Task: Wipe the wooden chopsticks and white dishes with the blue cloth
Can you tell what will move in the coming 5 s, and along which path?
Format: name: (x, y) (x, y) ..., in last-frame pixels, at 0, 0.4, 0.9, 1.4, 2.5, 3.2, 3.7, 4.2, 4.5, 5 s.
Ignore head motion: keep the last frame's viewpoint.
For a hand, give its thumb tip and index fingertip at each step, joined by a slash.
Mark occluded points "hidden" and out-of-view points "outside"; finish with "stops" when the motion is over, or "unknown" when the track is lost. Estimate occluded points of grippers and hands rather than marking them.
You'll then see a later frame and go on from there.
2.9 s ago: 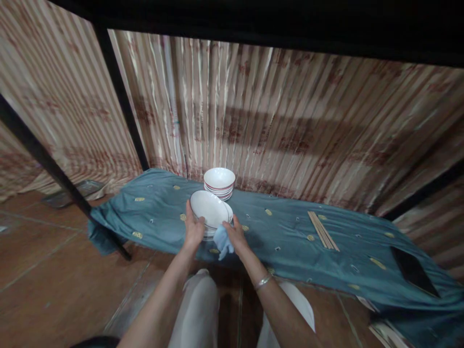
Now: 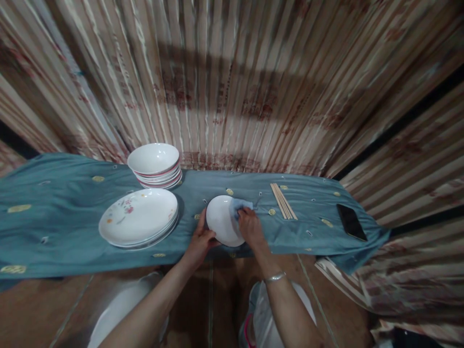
light blue cloth: (240, 209) (218, 202) (213, 229) (234, 225) (214, 227) (247, 212) (238, 202) (214, 202) (205, 218) (220, 239)
left hand: (217, 234)/(206, 210) (217, 236)/(204, 212) (214, 234)/(205, 210) (218, 237)/(207, 208) (217, 236)/(207, 208) (222, 233)/(208, 209) (222, 236)/(208, 210) (221, 237)/(207, 212) (220, 239)/(215, 217) (217, 237)/(208, 212)
right hand: (241, 217)/(236, 215) (217, 210)/(212, 206) (214, 237)/(211, 238) (240, 232)/(237, 233) (221, 239)/(211, 238) (248, 220)/(243, 220) (237, 208)/(237, 199) (215, 211)/(209, 202) (210, 225)/(204, 220) (224, 245)/(219, 247)

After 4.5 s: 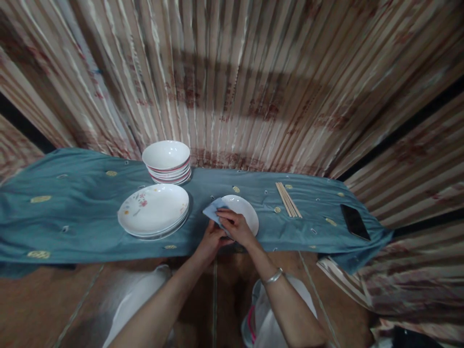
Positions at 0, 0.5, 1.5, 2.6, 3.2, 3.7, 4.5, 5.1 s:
light blue cloth: (215, 212) (229, 232) (244, 204) (219, 214) (228, 235) (249, 222) (246, 201) (220, 208)
right hand: (219, 218)/(214, 214) (233, 238)/(229, 239) (245, 210)/(240, 207) (220, 219)/(215, 218) (233, 243)/(231, 242) (251, 231)/(247, 233) (243, 211)/(240, 203) (221, 218)/(214, 212)

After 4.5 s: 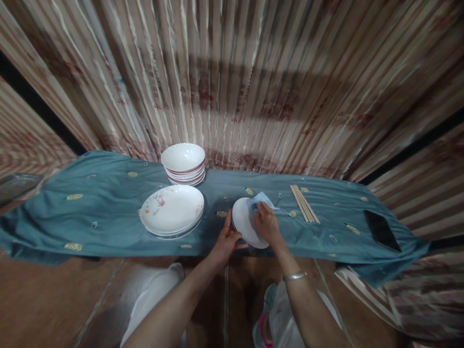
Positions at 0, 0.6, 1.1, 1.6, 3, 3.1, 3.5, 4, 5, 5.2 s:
light blue cloth: (260, 203) (235, 210) (242, 236) (267, 222) (234, 215) (233, 220) (242, 238) (258, 231) (238, 206) (233, 214)
right hand: (257, 213)/(254, 205) (235, 220)/(229, 213) (247, 245)/(243, 244) (266, 233)/(260, 232) (237, 229)/(228, 222) (239, 233)/(229, 227) (248, 247)/(243, 246) (265, 239)/(258, 241) (235, 221)/(231, 207) (235, 229)/(227, 218)

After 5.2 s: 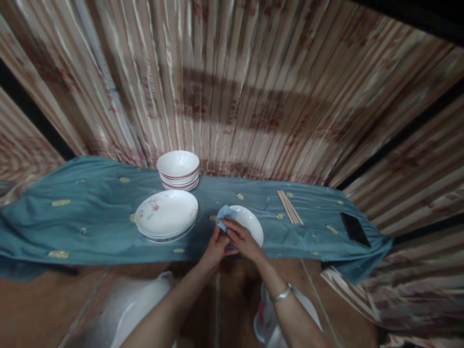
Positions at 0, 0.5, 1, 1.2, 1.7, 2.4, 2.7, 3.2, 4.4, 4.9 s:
light blue cloth: (225, 217) (235, 240) (251, 243) (258, 228) (251, 209) (231, 213) (246, 212) (257, 220) (238, 242) (257, 225)
right hand: (227, 231)/(220, 221) (240, 254)/(235, 251) (260, 252)/(253, 254) (263, 242)/(254, 241) (246, 223)/(243, 210) (231, 223)/(222, 213) (245, 218)/(240, 205) (254, 228)/(250, 218) (240, 248)/(235, 248) (259, 237)/(252, 234)

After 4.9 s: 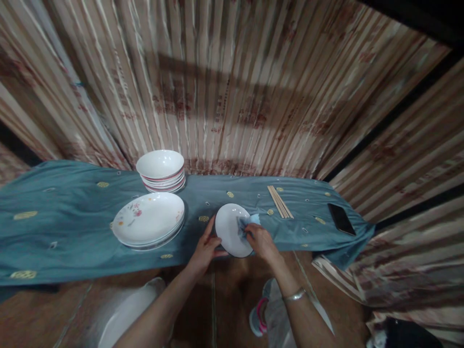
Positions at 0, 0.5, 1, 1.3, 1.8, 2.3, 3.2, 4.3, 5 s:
light blue cloth: (248, 223) (240, 209) (225, 215) (221, 225) (230, 238) (241, 223) (221, 222) (248, 228) (238, 210)
right hand: (250, 235)/(243, 233) (236, 223)/(230, 213) (222, 227)/(217, 217) (222, 234)/(215, 228) (234, 251)/(229, 250) (244, 235)/(237, 233) (221, 234)/(214, 230) (253, 240)/(246, 240) (242, 216)/(236, 212)

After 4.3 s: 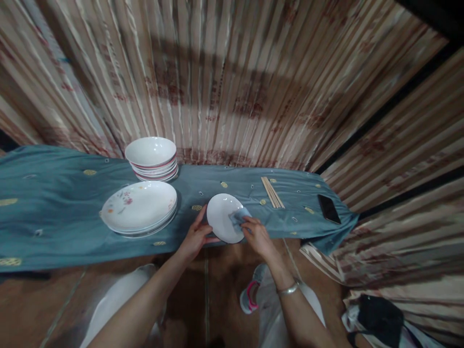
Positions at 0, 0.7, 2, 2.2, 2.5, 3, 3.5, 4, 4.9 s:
small white dish with dark rim: (227, 217) (227, 219) (228, 217) (228, 218) (228, 216) (229, 210) (233, 209) (228, 208) (219, 211)
light blue cloth: (240, 217) (230, 199) (224, 230) (231, 225) (248, 209) (255, 214) hidden hidden (236, 186)
left hand: (215, 228)/(206, 206) (216, 229)/(207, 207) (216, 226)/(207, 206) (216, 226)/(207, 205) (216, 224)/(207, 204) (216, 221)/(209, 202) (223, 221)/(215, 198) (226, 231)/(235, 226) (209, 211)/(212, 210)
right hand: (244, 228)/(237, 228) (234, 205)/(229, 201) (231, 241)/(226, 240) (238, 237)/(232, 236) (250, 219)/(245, 215) (253, 205)/(248, 205) (252, 206)/(249, 209) (246, 202)/(243, 207) (232, 205)/(231, 189)

